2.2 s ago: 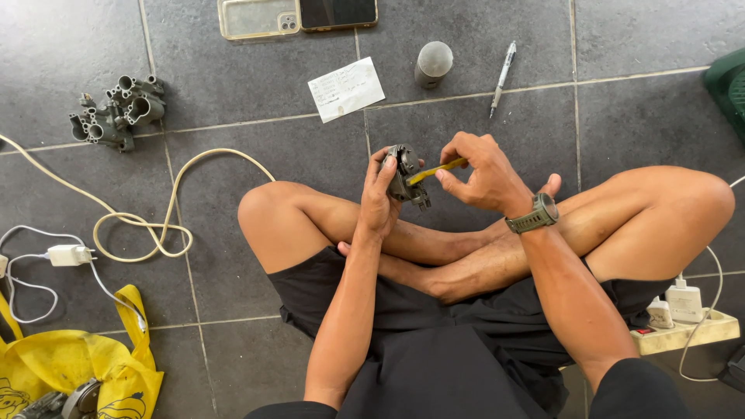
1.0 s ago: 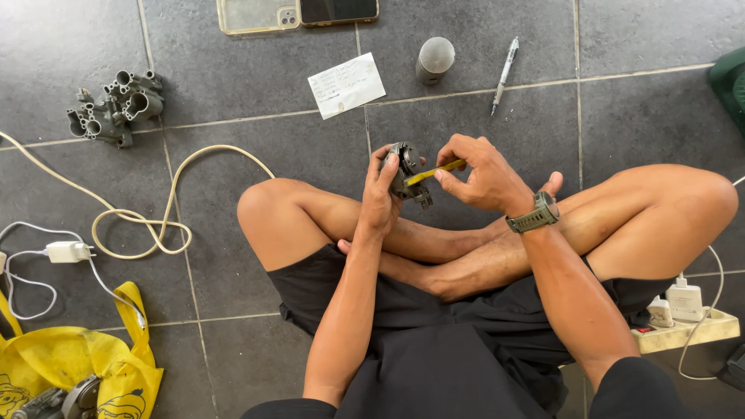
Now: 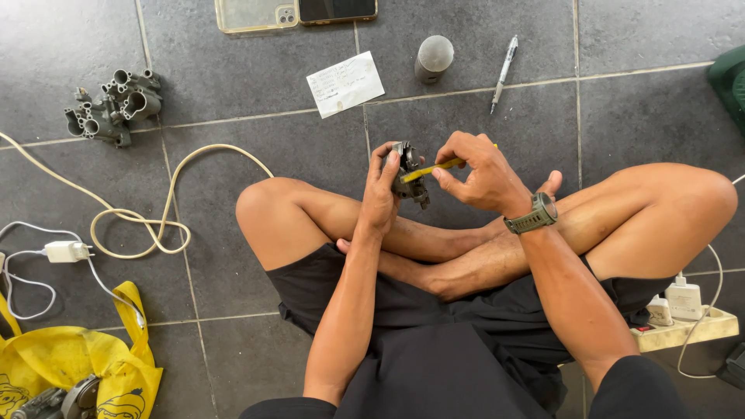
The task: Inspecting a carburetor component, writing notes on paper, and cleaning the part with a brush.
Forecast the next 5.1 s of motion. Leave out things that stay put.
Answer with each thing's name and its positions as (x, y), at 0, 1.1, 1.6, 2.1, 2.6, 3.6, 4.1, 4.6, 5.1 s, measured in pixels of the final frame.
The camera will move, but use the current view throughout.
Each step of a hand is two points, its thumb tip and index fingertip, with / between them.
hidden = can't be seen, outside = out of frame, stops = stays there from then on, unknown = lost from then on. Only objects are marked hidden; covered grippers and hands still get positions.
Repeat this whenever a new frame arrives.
small gray carburetor bowl: (406, 171) (404, 174) (402, 172) (400, 171) (396, 171) (372, 163) (369, 163) (373, 162) (382, 156)
yellow-handled brush: (445, 164) (449, 153) (455, 158) (452, 163) (454, 152) (473, 154) (473, 154) (443, 153) (436, 131)
left hand: (392, 154)/(399, 143) (390, 151)/(405, 146) (386, 152)/(397, 148) (383, 150)/(394, 146) (381, 157)/(396, 145) (348, 155)/(364, 139) (344, 157)/(362, 140) (348, 153)/(364, 139) (364, 144)/(379, 133)
right hand: (434, 171)/(435, 165) (434, 158)/(441, 156) (441, 162)/(448, 160) (434, 168)/(443, 164) (441, 156)/(447, 153) (408, 137)/(410, 121) (333, 29)/outside (438, 163)/(442, 133) (429, 139)/(429, 132)

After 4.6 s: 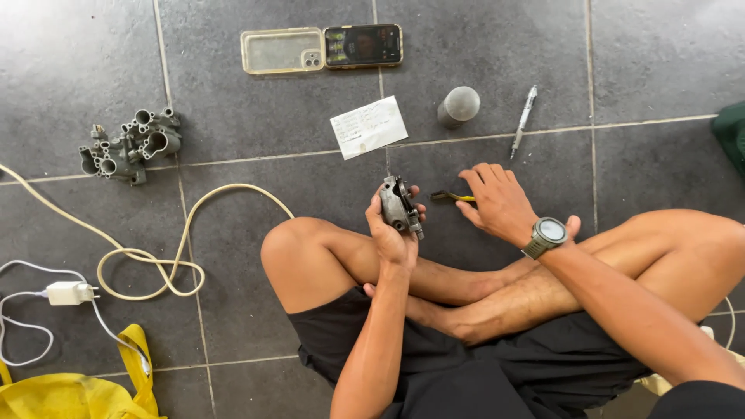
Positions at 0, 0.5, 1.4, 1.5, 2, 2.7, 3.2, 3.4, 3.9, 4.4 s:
small gray carburetor bowl: (398, 206) (410, 202) (415, 205) (415, 206) stops
yellow-handled brush: (469, 199) (475, 188) (496, 197) (495, 200) (497, 204) (493, 201) (470, 200) (470, 202) (467, 202) (483, 198)
left hand: (374, 197)/(389, 183) (393, 191)/(406, 178) (390, 189)/(428, 192) (391, 189)/(429, 192) (393, 189)/(427, 194) (400, 189)/(424, 189) stops
right hand: (460, 205)/(465, 176) (461, 189)/(460, 182) (459, 198)/(466, 188) (459, 198)/(465, 190) (457, 201)/(464, 196) (456, 200)/(461, 193) (434, 216)/(446, 180) (434, 213)/(442, 193) (432, 213)/(437, 191) (452, 194)/(456, 179)

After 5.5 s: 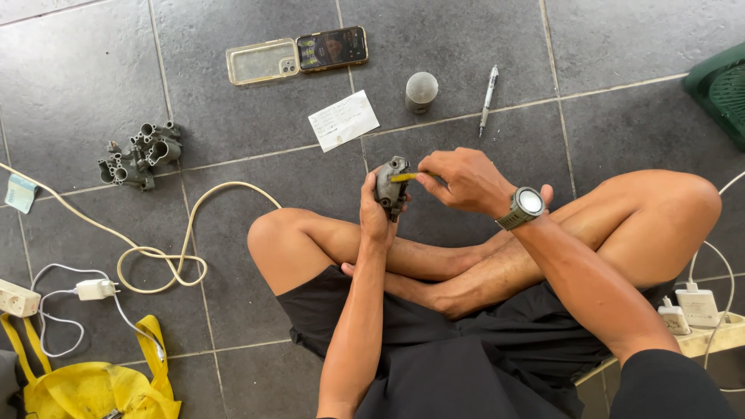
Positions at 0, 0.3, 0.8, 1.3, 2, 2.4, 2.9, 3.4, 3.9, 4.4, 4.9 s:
small gray carburetor bowl: (391, 186) (394, 184) (394, 186) (394, 185) (397, 180) (402, 185) (412, 193) stops
yellow-handled brush: (428, 173) (434, 168) (428, 179) (435, 169) (432, 175) (441, 175) (460, 182) (457, 181) (457, 182) (461, 178) (455, 186)
left hand: (372, 175)/(390, 164) (376, 176)/(386, 165) (373, 176)/(394, 166) (371, 178)/(389, 161) (373, 179)/(375, 155) (382, 182)/(384, 159) (394, 184)/(399, 161) (395, 187)/(401, 161) (392, 188)/(407, 161) (390, 183)/(406, 159) (390, 187)/(411, 164)
right hand: (419, 177)/(423, 175) (422, 170)/(427, 169) (419, 180)/(422, 181) (425, 171)/(428, 172) (425, 178)/(426, 176) (431, 177)/(436, 180) (449, 182)/(449, 187) (446, 182)/(444, 185) (446, 186)/(445, 187) (449, 180)/(448, 181) (445, 190)/(442, 191)

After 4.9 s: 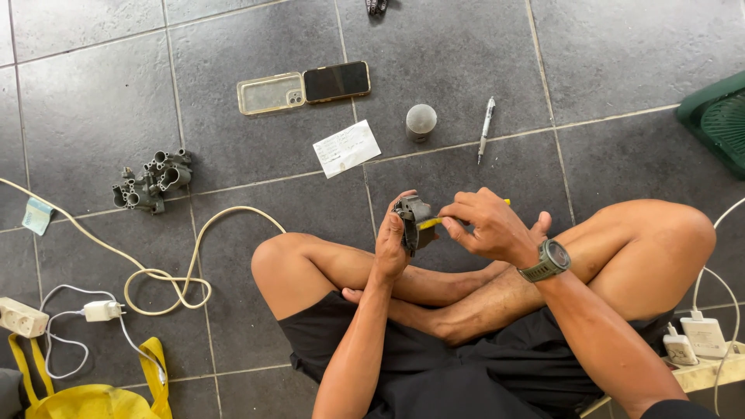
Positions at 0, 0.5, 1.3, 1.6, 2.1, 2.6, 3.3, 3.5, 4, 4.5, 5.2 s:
small gray carburetor bowl: (416, 223) (414, 223) (413, 221) (412, 219) (409, 217) (411, 219) (415, 218) (415, 217) (410, 212) (401, 207) (403, 203)
yellow-handled brush: (454, 215) (459, 209) (463, 206) (463, 203) (452, 212) (451, 204) (452, 207) (451, 207) (453, 204) (457, 205) (468, 216)
left hand: (390, 214)/(411, 192) (389, 211)/(410, 190) (391, 207)/(409, 186) (388, 206)/(407, 185) (384, 203)/(404, 182) (390, 205)/(403, 183) (401, 211)/(403, 186) (400, 210)/(405, 186) (389, 211)/(398, 185) (376, 208)/(394, 182) (384, 208)/(384, 190)
right hand: (443, 219)/(441, 220) (446, 211)/(445, 210) (448, 211)/(448, 206) (448, 210)/(444, 202) (440, 219)/(436, 211) (445, 207)/(446, 205) (447, 210)/(446, 207) (446, 211)/(443, 208) (450, 207)/(445, 203) (451, 207)/(440, 197) (468, 208)/(446, 191)

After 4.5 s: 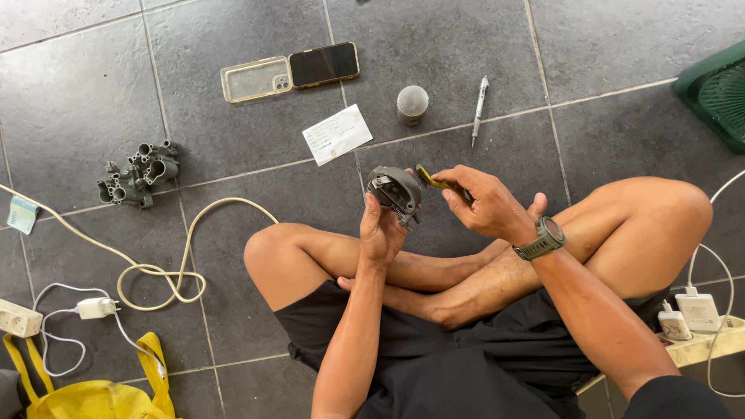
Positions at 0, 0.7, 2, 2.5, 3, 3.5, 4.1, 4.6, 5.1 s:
small gray carburetor bowl: (395, 192) (397, 189) (403, 191) (404, 193) (405, 193) stops
yellow-handled brush: (451, 189) (462, 199) (447, 198) (459, 192) (441, 196) stops
left hand: (369, 194)/(387, 167) (377, 194)/(377, 176) (395, 195)/(391, 176) stops
right hand: (445, 190)/(433, 181) (462, 191)/(439, 174) (431, 195)/(429, 193) (448, 191)/(443, 181) (436, 199)/(431, 195) stops

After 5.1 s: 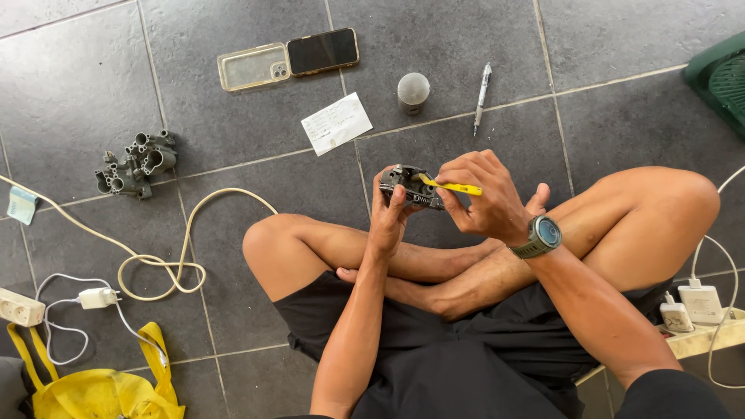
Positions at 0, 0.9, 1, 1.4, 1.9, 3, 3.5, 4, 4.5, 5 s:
yellow-handled brush: (447, 185) (443, 186) (447, 185) (443, 188) (446, 187) (447, 189) (482, 182) (470, 183) (480, 179) (483, 179)
left hand: (399, 186)/(398, 167) (395, 186)/(397, 169) (395, 185)/(398, 168) (395, 187)/(397, 169) (400, 187)/(398, 166) (399, 185)/(400, 164) (393, 184)/(394, 168) (396, 184)/(394, 169) (403, 189)/(386, 168) (417, 193)/(389, 170)
right hand: (438, 186)/(434, 181) (436, 187)/(435, 180) (439, 187)/(438, 180) (435, 189)/(435, 184) (438, 188)/(437, 183) (440, 188)/(438, 183) (470, 183)/(472, 178) (458, 183)/(460, 179) (467, 178)/(469, 173) (469, 175)/(471, 171)

